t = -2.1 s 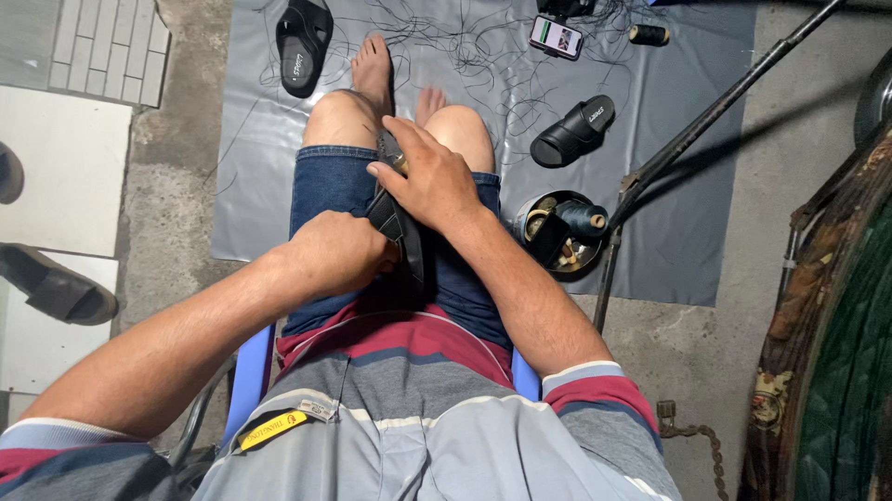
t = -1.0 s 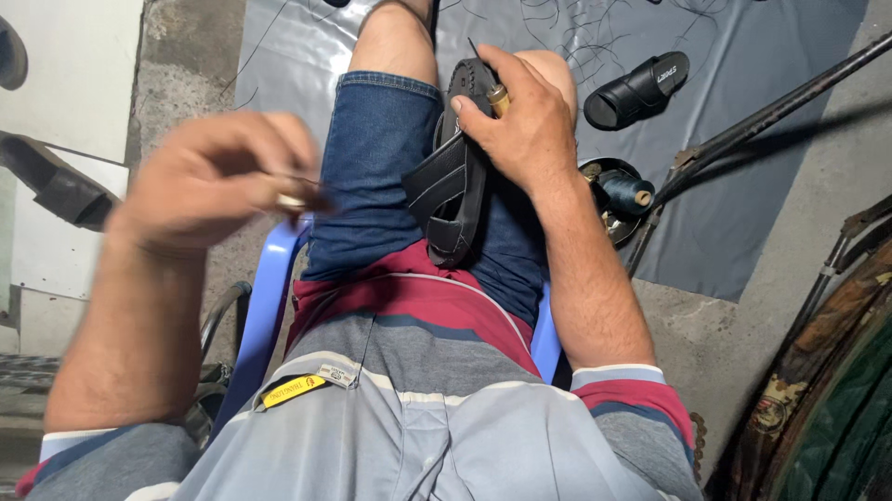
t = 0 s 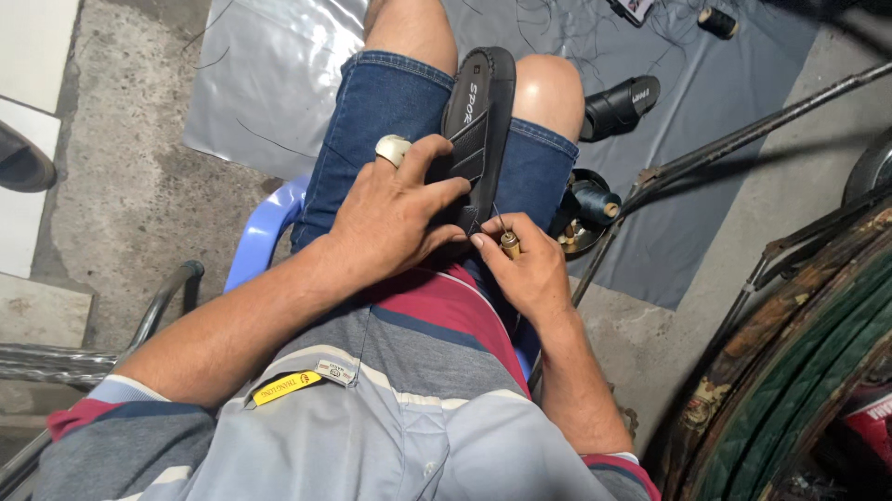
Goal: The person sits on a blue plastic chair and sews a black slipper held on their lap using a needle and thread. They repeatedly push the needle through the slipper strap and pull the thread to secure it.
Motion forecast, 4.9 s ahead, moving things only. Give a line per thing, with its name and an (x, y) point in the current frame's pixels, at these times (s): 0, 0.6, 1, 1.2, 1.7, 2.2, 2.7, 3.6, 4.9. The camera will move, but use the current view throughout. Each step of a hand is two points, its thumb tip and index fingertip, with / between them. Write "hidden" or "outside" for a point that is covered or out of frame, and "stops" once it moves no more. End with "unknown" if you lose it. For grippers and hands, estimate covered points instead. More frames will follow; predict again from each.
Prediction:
black cross-strap slipper: (475, 145) (465, 147) (457, 142) (459, 145) (463, 136) (461, 138) (464, 138) (468, 137) (473, 143)
wooden-handled sewing awl: (509, 242) (604, 255) (689, 249) (559, 225) (482, 213) (483, 215) (484, 214) hidden hidden
black sewing thread: (491, 223) (511, 239) (552, 230) (500, 225) (283, 136) stops
left hand: (459, 238)/(462, 191) (449, 246)/(434, 215) (446, 246)/(431, 203) (448, 239)/(436, 209) (457, 233)/(441, 209) (454, 235)/(441, 208) (455, 232)/(443, 206) (468, 232)/(450, 211) (453, 235)/(458, 208)
right hand: (476, 241)/(487, 228) (570, 254)/(568, 243) (653, 239)/(664, 218) (545, 224)/(536, 201) (491, 224)/(480, 211) (491, 230)/(483, 212) (501, 222)/(481, 211) (503, 229)/(484, 214) (486, 218)/(484, 211)

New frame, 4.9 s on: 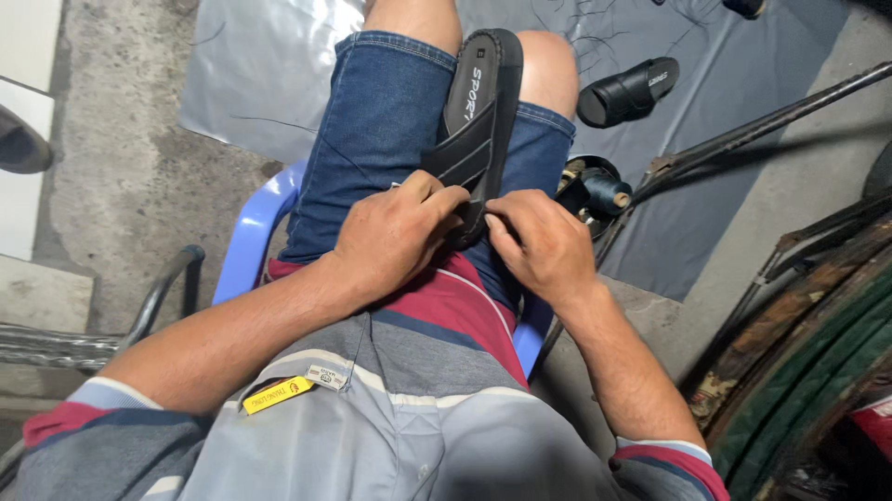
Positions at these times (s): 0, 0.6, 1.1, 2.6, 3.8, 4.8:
wooden-handled sewing awl: hidden hidden hidden (543, 271) (853, 304) (525, 222)
black sewing thread: (279, 122) (482, 215) hidden (490, 249) (611, 236) (475, 205)
left hand: (452, 232)/(458, 204) (470, 231)/(480, 224) (451, 196)/(453, 181) (478, 233)/(485, 225) (441, 252)/(454, 236) (455, 230)/(455, 183)
right hand: (487, 214)/(486, 207) (493, 230)/(488, 218) (485, 231)/(489, 210) (510, 274)/(512, 222) outside/(837, 276) (494, 210)/(490, 206)

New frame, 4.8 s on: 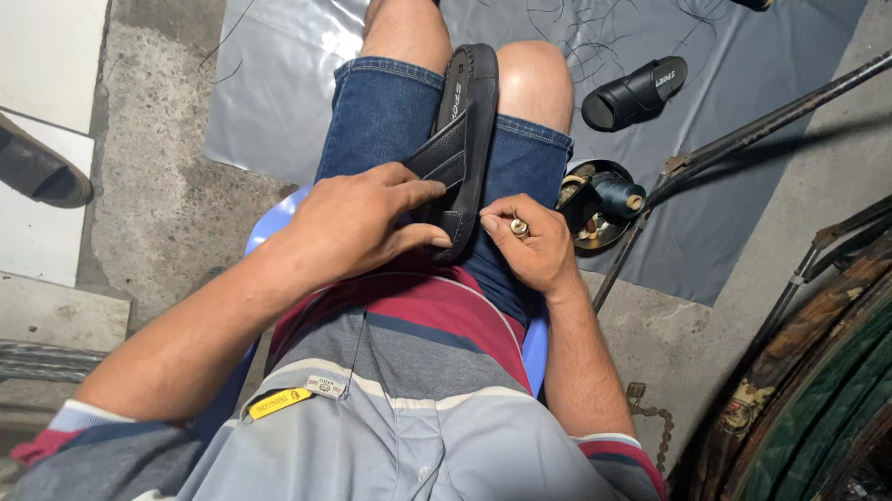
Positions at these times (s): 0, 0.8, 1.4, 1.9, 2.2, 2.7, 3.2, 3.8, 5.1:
wooden-handled sewing awl: (519, 227) (518, 232) (491, 220) (486, 214) (484, 216) (482, 218) (479, 220) hidden (522, 245)
black sewing thread: (472, 213) (469, 214) hidden hidden hidden hidden (422, 217) hidden (475, 221)
left hand: (443, 236)/(444, 191) (413, 198)/(437, 189) (436, 213)/(433, 186) (450, 226)/(446, 209) (459, 220)/(453, 215) (468, 218)/(463, 216) (388, 234)/(393, 227) (444, 207)/(448, 183) (469, 220)/(470, 213)
right hand: (487, 216)/(484, 212) (487, 225)/(481, 217) (509, 233)/(489, 214) (508, 229)/(485, 212) (504, 242)/(484, 221) (481, 226)/(483, 216) stops

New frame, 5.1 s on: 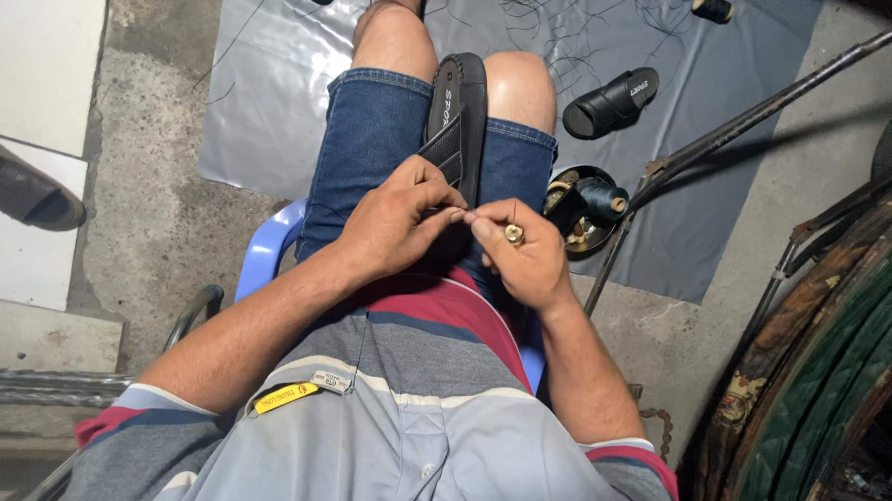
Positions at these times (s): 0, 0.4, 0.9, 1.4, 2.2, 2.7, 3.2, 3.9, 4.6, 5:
black cross-strap slipper: (456, 147) (453, 146) (447, 152) (455, 142) (447, 139) (455, 140) (454, 135) (457, 131) (453, 123) (452, 124)
wooden-handled sewing awl: (513, 232) (494, 241) (762, 229) (500, 214) (519, 228) (481, 208) (477, 201) hidden hidden hidden
black sewing thread: (467, 213) (463, 239) (458, 221) (452, 197) (455, 205) hidden hidden hidden hidden hidden
left hand: (461, 212)/(462, 205) (444, 243)/(449, 236) (424, 240)/(424, 215) (403, 180)/(429, 181) (372, 170)/(387, 170) (449, 232)/(441, 198) (456, 223)/(432, 203) (464, 224)/(442, 206) (456, 212)/(433, 195) (456, 209)/(429, 196)
right hand: (474, 222)/(468, 218) (473, 240)/(472, 235) (724, 207)/(707, 190) (469, 206)/(467, 198) (487, 225)/(482, 212) (505, 219)/(476, 203) (498, 210)/(478, 201) (503, 218)/(479, 203) (483, 196)/(467, 194) (469, 198)/(463, 195)

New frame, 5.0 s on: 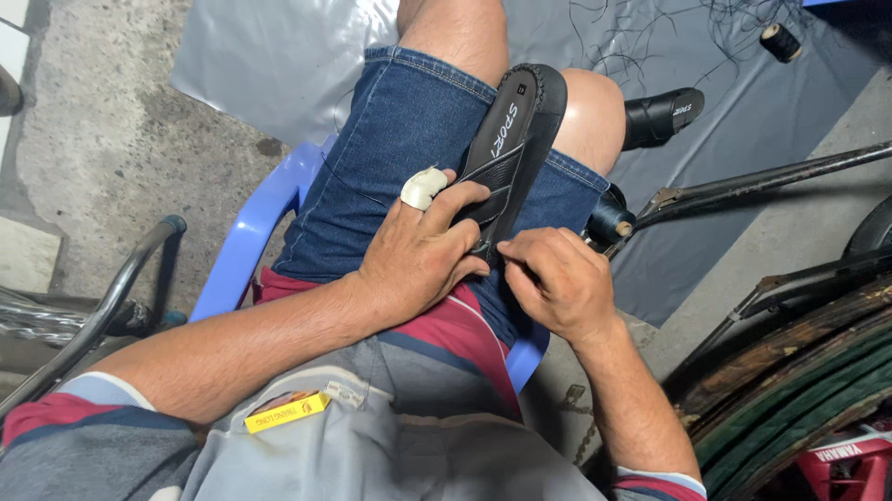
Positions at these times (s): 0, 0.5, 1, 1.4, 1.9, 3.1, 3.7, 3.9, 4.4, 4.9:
black cross-strap slipper: (510, 161) (506, 189) (512, 181) (513, 183) (512, 189) (509, 176) (509, 189) (511, 188) (517, 188) (509, 185)
wooden-handled sewing awl: hidden hidden hidden hidden hidden (502, 252) (507, 270) (517, 279) (545, 304) (575, 331)
black sewing thread: hidden (462, 252) (518, 274) hidden hidden (490, 250) (485, 258) (503, 265) (547, 283) (527, 303)
left hand: (490, 262)/(464, 240) (407, 257)/(422, 252) (484, 276)/(504, 268) (465, 253)/(494, 247) (473, 256)/(503, 218) (474, 260)/(476, 251) (466, 246)/(473, 234) (472, 275)/(492, 267) (484, 255)/(515, 231) (506, 285)/(512, 276)
right hand: (508, 254)/(503, 251) (522, 281)/(517, 274) (516, 282)/(507, 272) (509, 283)/(506, 271) (510, 287)/(508, 268) (499, 268)/(509, 254) (500, 276)/(506, 260) (501, 278)/(506, 262) (593, 329)/(576, 285) (535, 319)/(547, 272)

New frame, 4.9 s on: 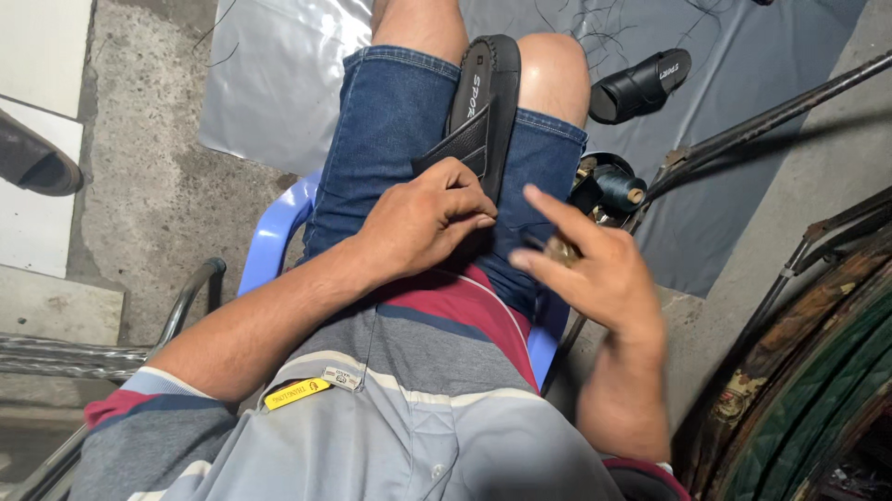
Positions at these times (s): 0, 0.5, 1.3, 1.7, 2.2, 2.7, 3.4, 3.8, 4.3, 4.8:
wooden-handled sewing awl: (560, 250) (517, 239) (538, 231) (544, 220) (536, 215) (520, 211) (496, 206) (498, 205) hidden hidden
black sewing thread: (507, 230) (488, 230) (471, 217) (488, 211) (484, 202) (279, 135) (287, 110) stops
left hand: (490, 224)/(495, 216) (464, 244)/(480, 236) (419, 232)/(415, 223) (457, 252)/(460, 201) (448, 202)/(466, 189) (142, 85)/(152, 87) (462, 219)/(458, 190) (461, 220)/(464, 209) (464, 223)/(462, 223) (464, 220)/(465, 218)
right hand: (522, 249)/(521, 199) (497, 236)/(499, 227) (513, 220)/(513, 204) (508, 212)/(503, 204) (503, 208)/(499, 204) (584, 197)/(562, 169) (520, 213)/(497, 202) (524, 216)/(496, 201) (515, 219)/(494, 203) (496, 210)/(482, 204)

